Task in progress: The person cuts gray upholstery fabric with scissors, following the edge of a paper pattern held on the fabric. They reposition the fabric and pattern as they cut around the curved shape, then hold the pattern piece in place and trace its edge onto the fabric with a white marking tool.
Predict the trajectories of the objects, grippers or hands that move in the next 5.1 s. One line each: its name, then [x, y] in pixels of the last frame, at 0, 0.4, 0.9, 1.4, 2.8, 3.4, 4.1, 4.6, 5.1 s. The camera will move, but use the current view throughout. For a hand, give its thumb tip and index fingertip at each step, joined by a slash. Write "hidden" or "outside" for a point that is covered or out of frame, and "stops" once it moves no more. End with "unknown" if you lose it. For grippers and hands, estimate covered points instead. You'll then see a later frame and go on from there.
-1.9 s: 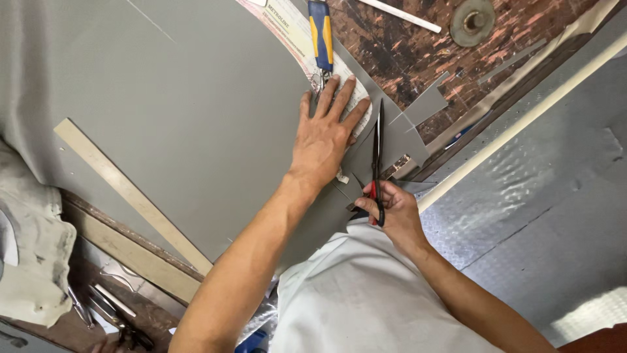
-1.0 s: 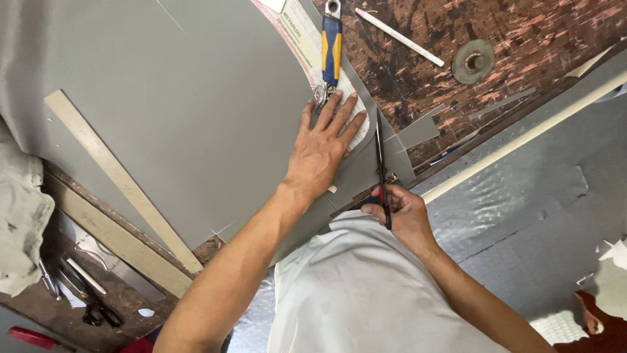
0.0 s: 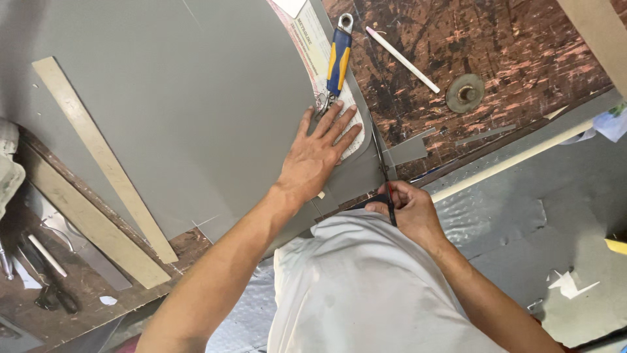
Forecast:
black scissors with red handle: [385, 176] [392, 175] [396, 169] [394, 159] [273, 163] [349, 153] [377, 36] outside outside
blue and yellow adjustable wrench: [338, 65] [338, 65] [338, 65] [338, 65] [316, 95] [346, 117] [355, 105] stops
flat silver metal plate: [290, 7] [290, 7] [290, 7] [290, 7] [290, 7] [290, 7] [290, 7] outside outside
left hand: [337, 160]/[359, 125] [339, 161]/[362, 129] [341, 159]/[366, 129] [343, 157]/[366, 126] [295, 239]/[242, 193] [323, 215]/[297, 162] [336, 148]/[308, 99] outside outside
right hand: [369, 208]/[379, 197] [375, 208]/[387, 198] [379, 205]/[392, 195] [380, 194]/[389, 184] [263, 197]/[285, 175] [340, 188]/[363, 153] [395, 37]/[378, 51] outside outside

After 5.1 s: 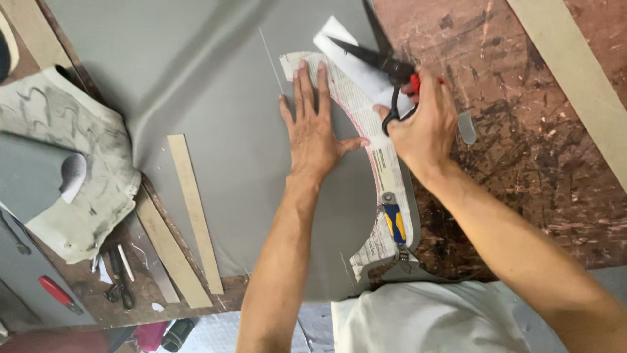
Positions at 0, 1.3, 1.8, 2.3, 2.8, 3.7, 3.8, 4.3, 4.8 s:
black scissors with red handle: [398, 72] [436, 245] [428, 256] [410, 235] [401, 215] [394, 202] [393, 199] [393, 191] [393, 176]
flat silver metal plate: [361, 71] [470, 67] stops
left hand: [368, 149]/[319, 67] [375, 161]/[310, 94] [374, 164]/[308, 95] [372, 162]/[308, 95] [366, 160]/[303, 94] [361, 155]/[298, 89] [362, 154]/[298, 90] [362, 151]/[300, 85] [363, 145]/[300, 80]
right hand: [376, 111]/[414, 68] [421, 280]/[430, 260] [414, 288]/[422, 271] [392, 263]/[404, 252] [385, 248]/[397, 239] [380, 236]/[391, 226] [379, 231]/[392, 223] [378, 224]/[391, 214] [379, 211]/[391, 201]

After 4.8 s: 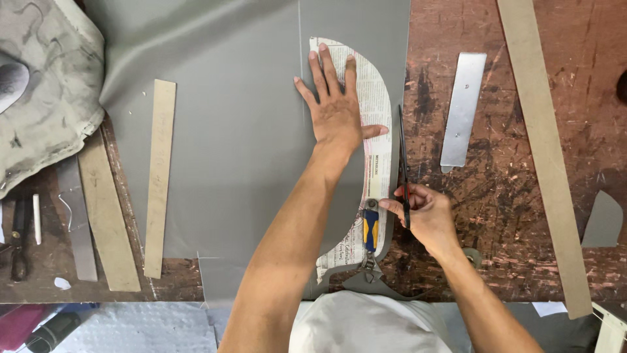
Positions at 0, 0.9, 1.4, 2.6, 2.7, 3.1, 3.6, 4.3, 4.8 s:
black scissors with red handle: [405, 173] [416, 144] [419, 121] [422, 78] [423, 75] [424, 64] [417, 46] [411, 36] [402, 25]
left hand: [387, 136]/[347, 56] [390, 124]/[352, 43] [390, 112]/[354, 32] [391, 98]/[357, 19] [391, 97]/[357, 18] [391, 95]/[357, 17] [388, 89]/[354, 12] [381, 82]/[345, 5] [377, 80]/[328, 4]
right hand: [384, 203]/[395, 197] [401, 179]/[408, 169] [409, 159]/[415, 147] [425, 117]/[428, 107] [425, 114]/[428, 104] [431, 103]/[432, 93] [429, 84]/[432, 72] [424, 69]/[426, 59] [421, 55]/[424, 44]

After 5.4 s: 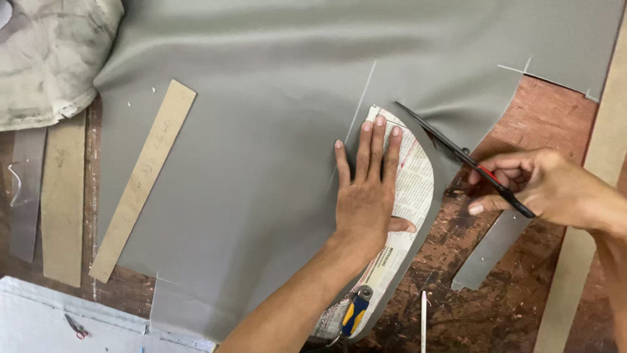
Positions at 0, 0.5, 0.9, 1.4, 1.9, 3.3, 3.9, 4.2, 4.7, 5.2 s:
black scissors with red handle: [464, 159] [461, 145] [455, 134] [452, 126] [444, 130] outside [547, 328] [412, 263] [416, 315] outside
round steel ball bearing: hidden hidden hidden hidden hidden outside [495, 238] [407, 198] [405, 207] [406, 205]
left hand: [414, 236]/[393, 131] [410, 230]/[389, 127] [407, 227]/[387, 125] [405, 228]/[385, 125] [402, 243]/[380, 136] [370, 331]/[342, 220] [382, 332]/[355, 222] [378, 330]/[355, 221] [370, 344]/[352, 249] outside/[327, 275]
right hand: [474, 209]/[473, 187] [474, 191]/[478, 175] [472, 182]/[475, 160] [473, 174]/[472, 151] [467, 184]/[471, 157] outside [461, 335]/[545, 318] [357, 290]/[428, 262] [364, 323]/[426, 313] outside

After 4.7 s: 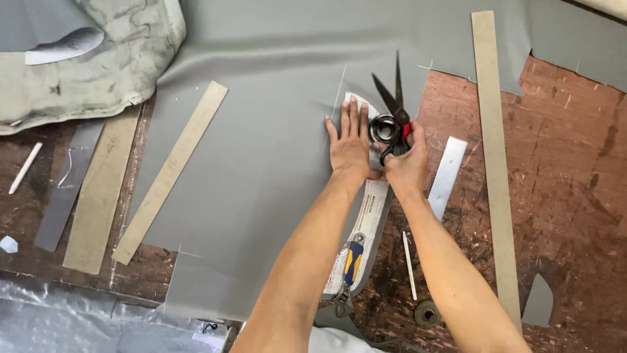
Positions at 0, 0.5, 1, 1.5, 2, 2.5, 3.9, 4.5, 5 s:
black scissors with red handle: [401, 120] [416, 234] [469, 237] [447, 226] [425, 214] [404, 204] outside [216, 339] [218, 323]
flat silver metal plate: [446, 178] [446, 178] [446, 178] [428, 186] [408, 194] [384, 205] [326, 275] stops
large gray upholstery fabric sheet: [274, 142] [274, 142] [274, 142] [274, 142] [274, 142] [274, 142] [255, 180] [242, 164] [242, 160]
left hand: [378, 179]/[362, 101] [372, 194]/[350, 117] [381, 211]/[359, 136] unknown
right hand: [374, 141]/[405, 117] [386, 251]/[407, 234] [433, 248]/[447, 246] unknown

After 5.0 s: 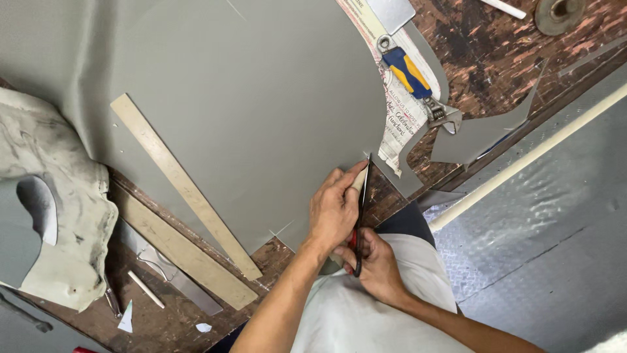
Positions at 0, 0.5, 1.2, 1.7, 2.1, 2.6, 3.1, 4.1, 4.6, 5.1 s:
black scissors with red handle: [362, 214] [352, 209] [350, 207] [350, 207] [350, 203] [354, 195] [358, 187] [376, 177] [384, 168] [396, 156]
left hand: [348, 189]/[363, 160] [340, 184]/[359, 156] [339, 183]/[358, 155] [338, 183]/[357, 155] [336, 183]/[355, 155] [334, 182]/[353, 154] [337, 181]/[354, 155] [345, 181]/[359, 153] [349, 181]/[362, 149] [354, 178]/[365, 145]
right hand: [337, 250]/[346, 248] [324, 243]/[333, 240] [322, 241]/[332, 239] [322, 239]/[331, 237] [322, 236]/[330, 233] [326, 229]/[333, 226] [330, 223]/[339, 219] [353, 216]/[361, 210] [363, 209]/[371, 203] [378, 199]/[388, 193]

